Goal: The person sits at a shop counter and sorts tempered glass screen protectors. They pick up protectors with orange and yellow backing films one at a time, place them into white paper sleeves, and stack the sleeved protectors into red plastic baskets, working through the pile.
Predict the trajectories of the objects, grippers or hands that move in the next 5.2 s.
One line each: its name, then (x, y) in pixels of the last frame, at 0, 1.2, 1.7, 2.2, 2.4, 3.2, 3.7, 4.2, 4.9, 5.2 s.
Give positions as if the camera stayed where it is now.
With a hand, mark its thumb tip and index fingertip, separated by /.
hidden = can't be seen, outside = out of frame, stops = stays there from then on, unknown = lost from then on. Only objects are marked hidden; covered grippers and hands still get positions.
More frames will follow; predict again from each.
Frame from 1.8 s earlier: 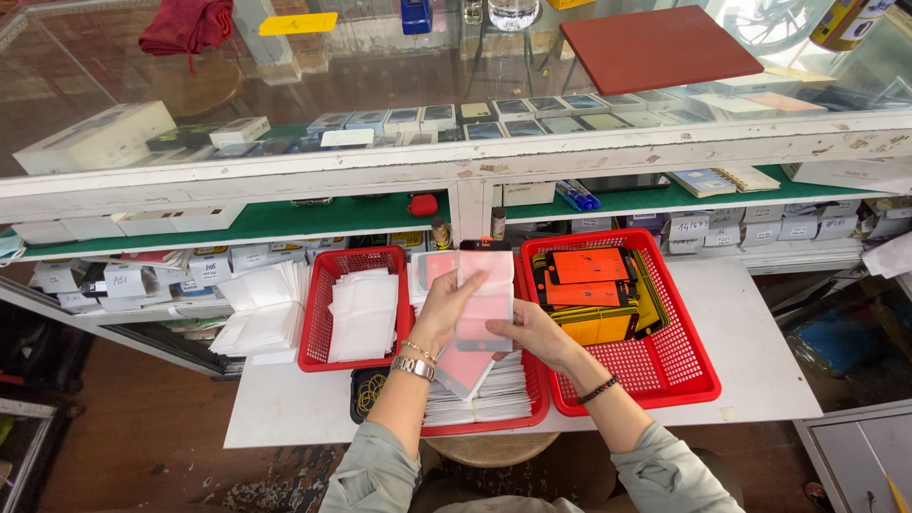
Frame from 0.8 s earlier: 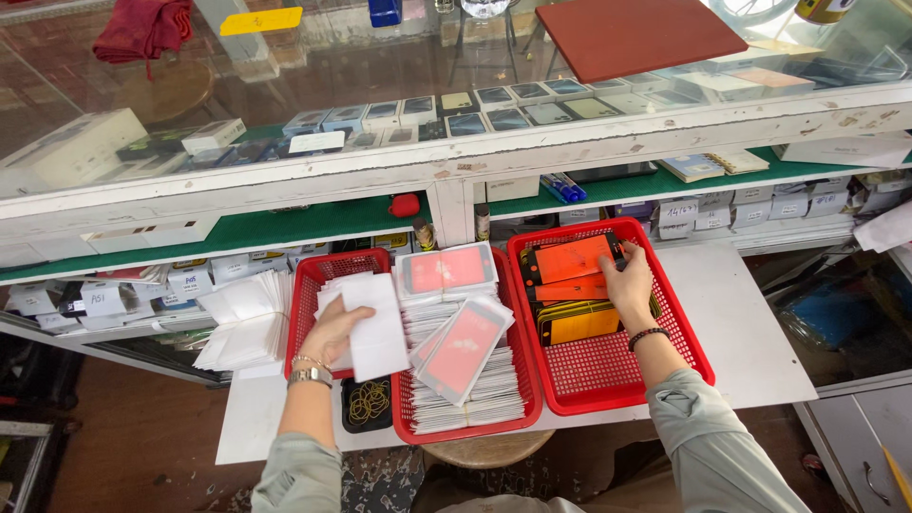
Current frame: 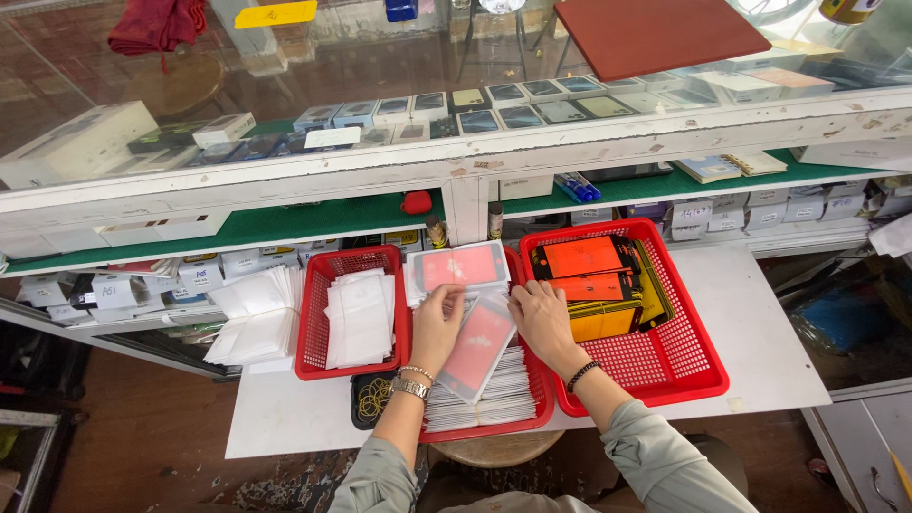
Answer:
orange screen protector: (477, 346) (517, 287) (583, 257) (595, 254) (595, 254) (595, 254) (595, 254) (595, 254) hidden hidden
white paper sleeve: (477, 346) (502, 320) (439, 310) (484, 305) (388, 289) (359, 319) stops
orange screen protector: hidden (477, 358) (477, 358) (477, 358) (477, 358) (481, 350) (464, 330) (487, 274) (537, 267) (593, 254)
white paper sleeve: hidden (477, 358) (477, 358) (477, 358) (477, 358) (481, 350) (465, 330) (488, 275) (501, 328) (438, 325)
left hand: (463, 298)/(460, 288) (514, 301)/(514, 300) (439, 286)/(443, 292) (484, 304)/(484, 301) (388, 287)/(385, 279) (497, 337)/(464, 313) (471, 308)/(456, 296) (474, 249)/(480, 253) (511, 307)/(510, 309) (431, 288)/(428, 289)
right hand: (510, 304)/(515, 299) (543, 242)/(538, 245) (626, 242)/(627, 244) (514, 256)/(509, 256) (508, 287)/(514, 278) (509, 322)/(519, 312) (509, 305)/(514, 296) (493, 315)/(486, 310) (558, 239)/(553, 225) (614, 245)/(633, 234)

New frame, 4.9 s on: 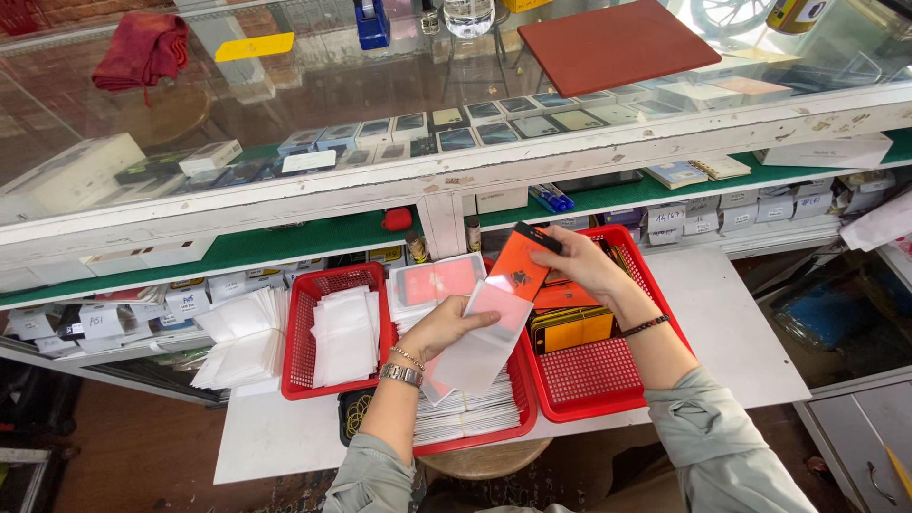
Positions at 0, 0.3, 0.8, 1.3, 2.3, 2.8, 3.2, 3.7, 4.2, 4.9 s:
orange screen protector: (516, 276) (574, 261) (569, 261) (569, 261) (569, 261) hidden hidden hidden hidden hidden
white paper sleeve: (482, 338) (424, 338) (348, 329) (348, 334) (348, 334) hidden hidden hidden hidden hidden
orange screen protector: (437, 385) (437, 385) (437, 385) (445, 358) (475, 327) (564, 265) (563, 268) (560, 266) (556, 270) hidden
white paper sleeve: (437, 385) (437, 385) (437, 385) (441, 359) (469, 333) (360, 322) (352, 330) (345, 336) stops
left hand: (496, 318)/(496, 319) (419, 303)/(416, 304) (350, 314)/(320, 293) (459, 320)/(451, 307) (490, 307)/(490, 309) (365, 289)/(356, 303) (359, 304)/(312, 285) (549, 325)/(541, 261) (533, 318)/(542, 265) (531, 301)/(536, 259)
right hand: (539, 248)/(535, 235) (596, 251)/(614, 240) (535, 280)/(545, 263) (500, 318)/(500, 301) (499, 278)/(497, 283) (618, 243)/(607, 238) (604, 258)/(604, 245) (598, 283)/(587, 288) (575, 313)/(560, 313) (561, 256)/(569, 254)

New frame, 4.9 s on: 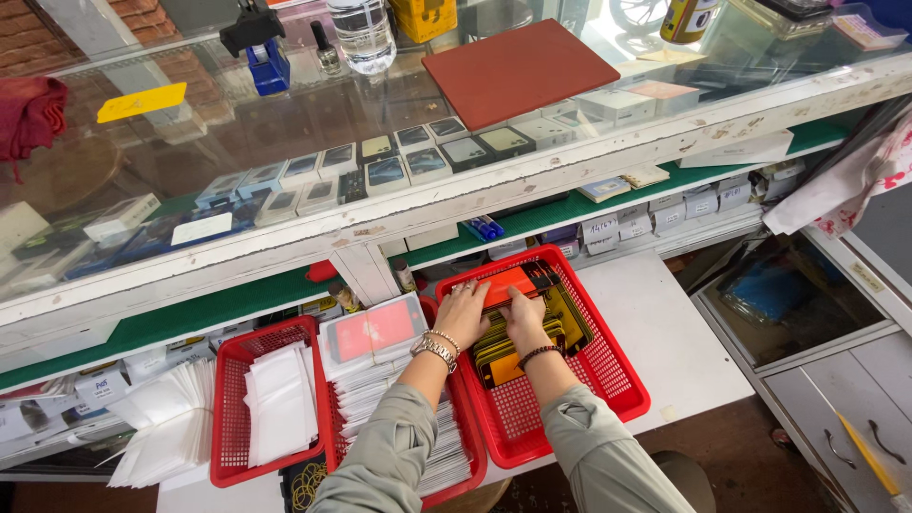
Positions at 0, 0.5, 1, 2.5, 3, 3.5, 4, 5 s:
stack of orange screen protectors: (507, 286) (506, 275) (504, 296) (438, 347) (438, 370) (432, 383) (403, 384) (428, 369)
left hand: (486, 320)/(486, 277) (480, 259)/(489, 247) (503, 256)/(509, 263) (463, 297)/(474, 293) (453, 308)/(471, 318) (447, 332)/(479, 322) (419, 330)/(460, 311) (473, 332)/(467, 295)
right hand: (509, 272)/(517, 268) (517, 278)/(521, 258) (515, 284)/(527, 246) (463, 334)/(466, 321) (523, 389)/(528, 377) (495, 312)/(504, 308) (489, 299)/(488, 308) (503, 301)/(494, 291)

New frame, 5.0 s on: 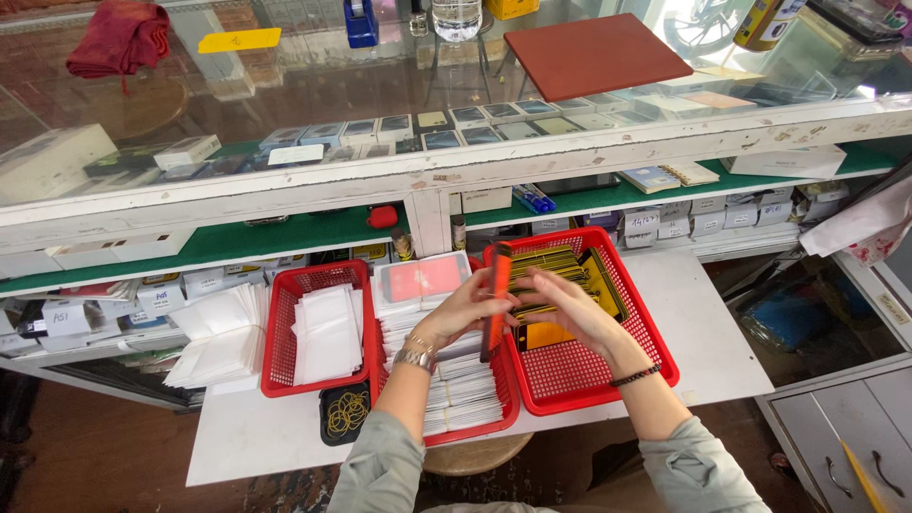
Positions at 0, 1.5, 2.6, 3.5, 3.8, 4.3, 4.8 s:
stack of orange screen protectors: (497, 301) (547, 337) stops
bundle of sleeved screen protectors: (422, 279) (444, 287) (436, 316) (448, 314) (442, 335) (436, 323) (440, 318)
left hand: (509, 304)/(502, 273) (431, 321)/(410, 270) (435, 299)/(460, 314) (455, 304)/(471, 315) (450, 320)/(467, 326) (432, 320)/(447, 320) (436, 318)/(415, 303)
right hand: (539, 279)/(529, 271) (471, 304)/(476, 252) (453, 311)/(459, 308) (458, 313)/(463, 311) (463, 306)/(458, 311) (526, 289)/(529, 289) (531, 298)/(539, 298)

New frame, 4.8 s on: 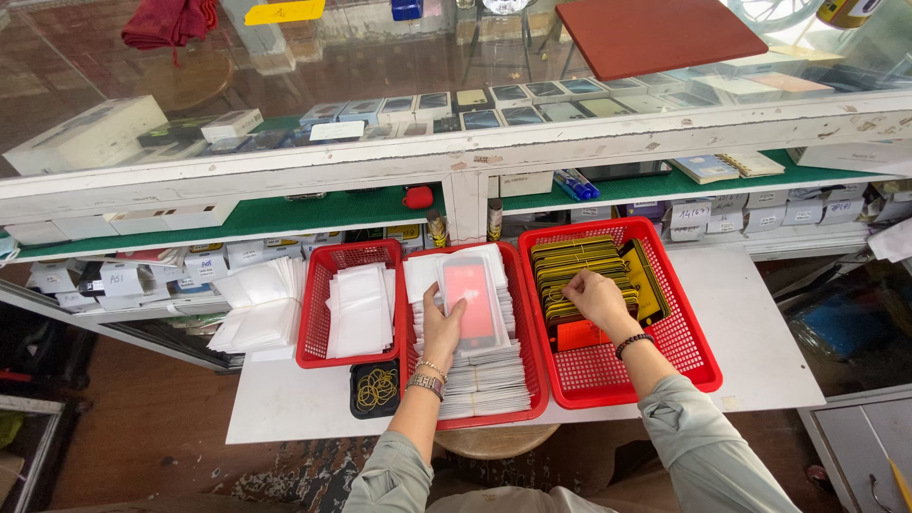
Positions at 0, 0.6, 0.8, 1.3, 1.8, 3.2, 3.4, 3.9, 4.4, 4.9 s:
orange screen protector: hidden (455, 283) (456, 274) (556, 237) (606, 276) (610, 280) (610, 280) (610, 280) (610, 280) hidden
white paper sleeve: hidden (454, 283) (459, 283) (498, 343) (482, 302) (360, 310) stops
orange screen protector: hidden hidden hidden hidden hidden (488, 275) (491, 281) (488, 289) (534, 260) (605, 281)
white paper sleeve: hidden hidden hidden hidden hidden (489, 275) (491, 281) (489, 298) (511, 331) (481, 308)
left hand: (465, 302)/(444, 285) (443, 273)/(438, 263) (456, 257)/(461, 258) (513, 315)/(514, 313) (478, 283)/(481, 281) (462, 251)/(452, 234) (478, 251)/(477, 238) (494, 275)/(500, 274) (529, 303)/(529, 303) (467, 275)/(473, 282)
right hand: (563, 288)/(571, 288) (475, 309)/(471, 302) (476, 303)/(467, 299) (592, 213)/(592, 216) (598, 267)/(624, 229) (505, 285)/(507, 283) (505, 293)/(503, 288) (516, 278)/(513, 274) (553, 252)/(543, 250) (601, 275)/(622, 248)

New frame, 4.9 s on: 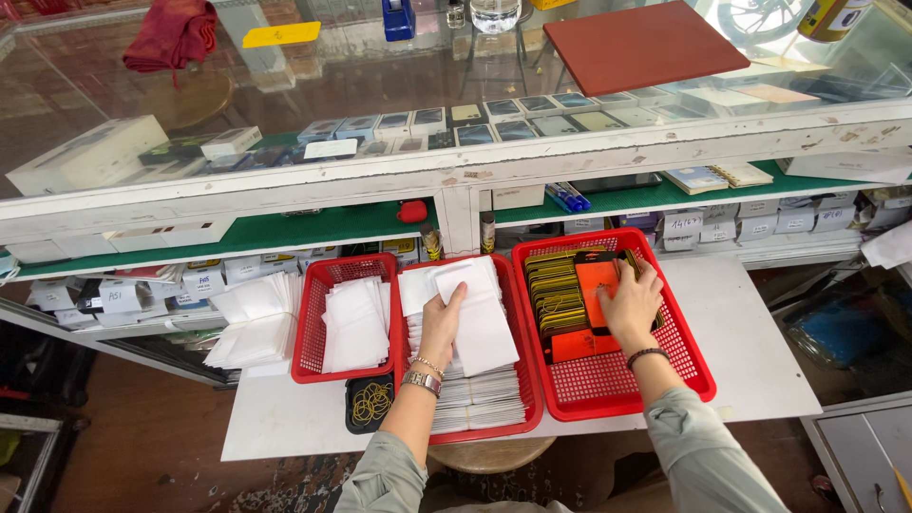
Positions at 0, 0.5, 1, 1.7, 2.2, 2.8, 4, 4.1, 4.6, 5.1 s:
white paper sleeve: (477, 319) (416, 304) (366, 320) (356, 325) (356, 325) (356, 325) hidden hidden hidden hidden
orange screen protector: (460, 303) (465, 310) (472, 308) (486, 284) (521, 285) (597, 279) (590, 297) stops
white paper sleeve: (461, 303) (466, 310) (473, 308) (487, 284) (508, 329) (485, 315) (356, 324) stops
orange screen protector: hidden hidden hidden hidden hidden hidden (467, 285) (469, 281) (502, 311) (592, 256)
white paper sleeve: hidden hidden hidden hidden hidden hidden (467, 285) (469, 281) (500, 319) (501, 344)
left hand: (463, 286)/(469, 294) (393, 275)/(402, 296) (365, 293)/(318, 280) (482, 259)/(489, 258) (520, 304)/(512, 310) (471, 297)/(477, 299) (461, 261)/(468, 257) (466, 257)/(474, 254) (512, 304)/(508, 309) (515, 320)/(517, 319)
right hand: (596, 284)/(617, 257) (495, 328)/(492, 334) (477, 322)/(501, 296) (506, 310)/(498, 308) (538, 236)/(534, 240) (606, 269)/(615, 250) (491, 302)/(488, 300) (490, 313)/(485, 311) (527, 254)/(523, 257) (607, 250)/(606, 246)

